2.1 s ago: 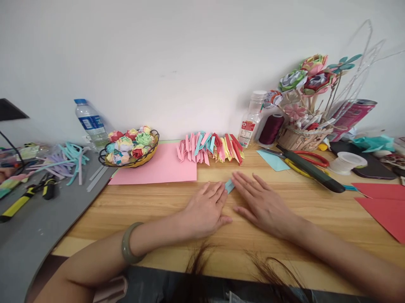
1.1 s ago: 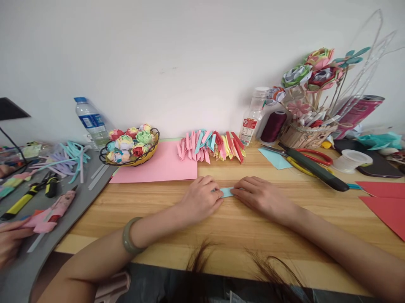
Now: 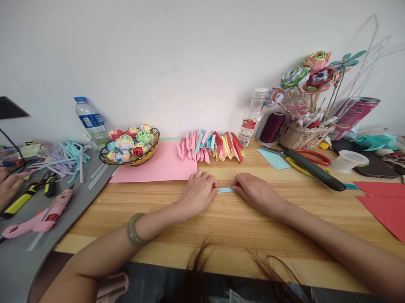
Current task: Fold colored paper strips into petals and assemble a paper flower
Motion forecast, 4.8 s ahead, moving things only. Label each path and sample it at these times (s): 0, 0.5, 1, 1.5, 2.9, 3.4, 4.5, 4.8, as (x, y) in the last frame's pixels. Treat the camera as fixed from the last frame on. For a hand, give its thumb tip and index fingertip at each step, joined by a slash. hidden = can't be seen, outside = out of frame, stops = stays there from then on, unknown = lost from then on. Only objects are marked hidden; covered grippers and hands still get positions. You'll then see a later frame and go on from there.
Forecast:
light blue folded paper petal: (225, 190) (230, 188) (230, 191) (231, 192) (233, 189) (232, 185) (233, 180) (228, 187)
left hand: (218, 189)/(216, 189) (216, 182)/(216, 184) (226, 192)/(227, 192) (228, 192)/(228, 194) (225, 190)/(229, 192) (221, 185)/(222, 187) (216, 181)/(220, 180) (227, 190)/(225, 186)
right hand: (234, 186)/(236, 188) (236, 193)/(231, 187) (235, 193)/(232, 194) (237, 194)/(232, 197) (244, 188)/(242, 193) (246, 184)/(245, 191) (246, 180)/(238, 174) (241, 185)/(231, 174)

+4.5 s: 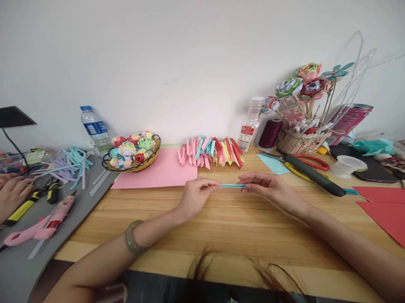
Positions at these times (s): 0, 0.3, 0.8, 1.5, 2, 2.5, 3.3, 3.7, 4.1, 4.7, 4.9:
light blue folded paper petal: (232, 186) (228, 193) (229, 196) (231, 196) (231, 197) (231, 198) (230, 196) (230, 195) (230, 200) stops
left hand: (216, 187)/(220, 186) (227, 196)/(225, 192) (226, 193)/(224, 198) (228, 193)/(223, 198) (228, 195)/(224, 200) (228, 196)/(225, 201) (226, 193)/(224, 199) (229, 193)/(226, 199) (237, 201)/(230, 207) stops
right hand: (245, 186)/(237, 180) (240, 191)/(230, 180) (237, 193)/(229, 180) (238, 192)/(235, 193) (238, 191)/(237, 199) (237, 193)/(238, 201) (234, 198)/(234, 204) (233, 196)/(236, 202) (235, 193)/(235, 206) (233, 197)/(234, 208) (236, 193)/(237, 205)

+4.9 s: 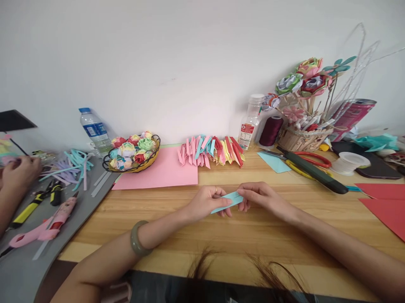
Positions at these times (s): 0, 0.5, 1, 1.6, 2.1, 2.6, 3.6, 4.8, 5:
light blue folded paper petal: (230, 200) (230, 202) (230, 196) (228, 187) (226, 188) (236, 138) (236, 144) stops
light blue paper rectangle: (275, 163) (275, 163) (275, 163) (275, 163) (275, 163) (263, 176) (232, 206) (238, 202) (237, 201)
left hand: (235, 201)/(229, 206) (238, 204)/(230, 208) (230, 196)/(230, 198) (216, 186)/(222, 185) (220, 182)/(217, 182) (213, 182)/(211, 184) (231, 213)/(233, 205) (223, 201)/(224, 197) (223, 198)/(224, 194)
right hand: (235, 193)/(237, 204) (234, 198)/(237, 206) (234, 195)/(231, 195) (243, 184)/(234, 184) (236, 187)/(234, 186) (241, 148)/(239, 142) (242, 212)/(235, 209) (250, 199)/(253, 200) (250, 199)/(247, 195)

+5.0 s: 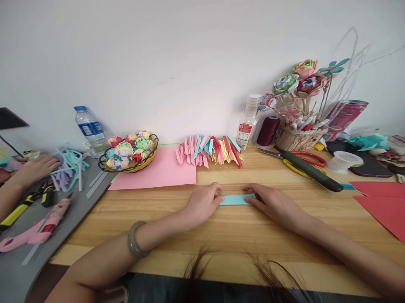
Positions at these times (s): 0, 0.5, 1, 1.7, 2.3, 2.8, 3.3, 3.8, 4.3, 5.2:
light blue paper rectangle: (235, 199) (234, 199) (230, 183) (226, 180) (231, 181) (232, 181) (233, 181) (237, 183) (232, 192) (231, 193)
left hand: (222, 197)/(223, 193) (225, 203)/(221, 197) (223, 186)/(220, 191) (217, 181)/(217, 181) (218, 184)/(217, 183) (216, 183)/(215, 179) (216, 183)/(216, 179) (218, 188)/(221, 187) (217, 195)/(219, 197) (218, 195)/(229, 196)
right hand: (249, 197)/(246, 194) (248, 197)/(251, 200) (244, 185)/(243, 178) (243, 179)/(243, 185) (246, 178)/(246, 185) (248, 179)/(246, 184) (249, 179)/(244, 180) (255, 185)/(248, 186) (250, 196)/(247, 198) (249, 197)/(233, 192)

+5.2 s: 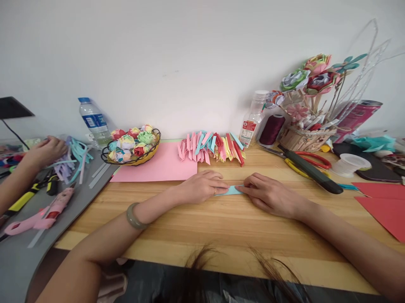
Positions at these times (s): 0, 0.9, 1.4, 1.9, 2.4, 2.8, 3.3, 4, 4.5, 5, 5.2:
light blue paper rectangle: (232, 190) (232, 190) (228, 190) (222, 190) (231, 190) (231, 187) (228, 198) (229, 190) (232, 189) (230, 191) (230, 194)
left hand: (219, 192)/(229, 193) (214, 193)/(229, 196) (198, 195)/(213, 197) (204, 195)/(215, 197) (198, 191)/(212, 198) (213, 188)/(222, 187) (228, 203)/(231, 199) (227, 201)/(227, 198) (221, 199)/(226, 194) (222, 202)/(226, 199) (222, 204)/(225, 205)
right hand: (250, 195)/(234, 189) (250, 199)/(234, 192) (251, 194)/(240, 191) (236, 201)/(223, 185) (252, 196)/(244, 183) (243, 190)/(234, 182) (233, 201)/(234, 201) (239, 204)/(228, 205) (233, 205)/(230, 207) (232, 199)/(234, 206) (234, 200)/(236, 206)

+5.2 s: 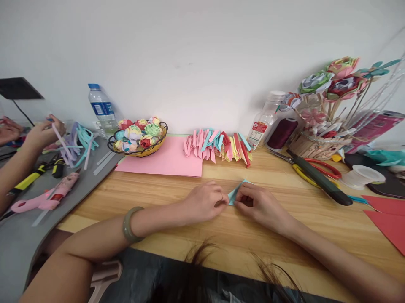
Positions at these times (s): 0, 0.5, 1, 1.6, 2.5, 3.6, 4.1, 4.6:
light blue paper rectangle: (234, 194) (233, 195) (233, 193) (239, 205) (250, 219) stops
right hand: (238, 200)/(240, 207) (238, 199)/(239, 206) (240, 202)/(234, 203) (242, 199)/(241, 208) (240, 195)/(242, 198) (241, 203)/(240, 206) (243, 201)/(240, 206) (251, 203)/(239, 205)

